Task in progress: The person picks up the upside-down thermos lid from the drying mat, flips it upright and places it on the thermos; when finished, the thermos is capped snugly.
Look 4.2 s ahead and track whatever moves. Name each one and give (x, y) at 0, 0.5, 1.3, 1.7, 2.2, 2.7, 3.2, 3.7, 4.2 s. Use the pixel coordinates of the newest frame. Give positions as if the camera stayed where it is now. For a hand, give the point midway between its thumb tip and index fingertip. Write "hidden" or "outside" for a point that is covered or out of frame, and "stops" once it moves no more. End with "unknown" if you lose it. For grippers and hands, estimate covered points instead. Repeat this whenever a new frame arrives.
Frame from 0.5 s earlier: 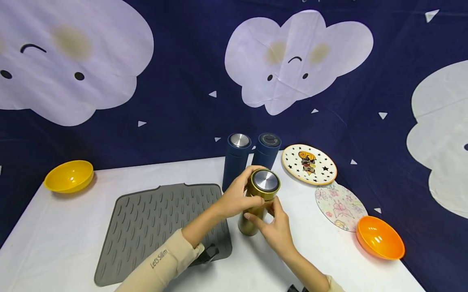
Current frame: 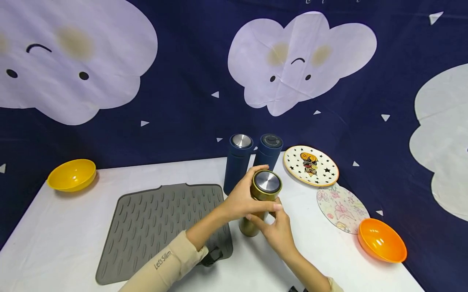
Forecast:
gold thermos lid with silver top: (266, 184) (266, 185) (265, 185) (265, 184) (265, 185) (265, 185) (265, 185) (265, 186) (258, 206)
left hand: (272, 182) (272, 180) (270, 181) (270, 178) (270, 181) (272, 183) (271, 180) (274, 186) (260, 213)
right hand: (255, 207) (256, 206) (256, 206) (256, 206) (256, 206) (255, 206) (256, 206) (255, 207) (250, 220)

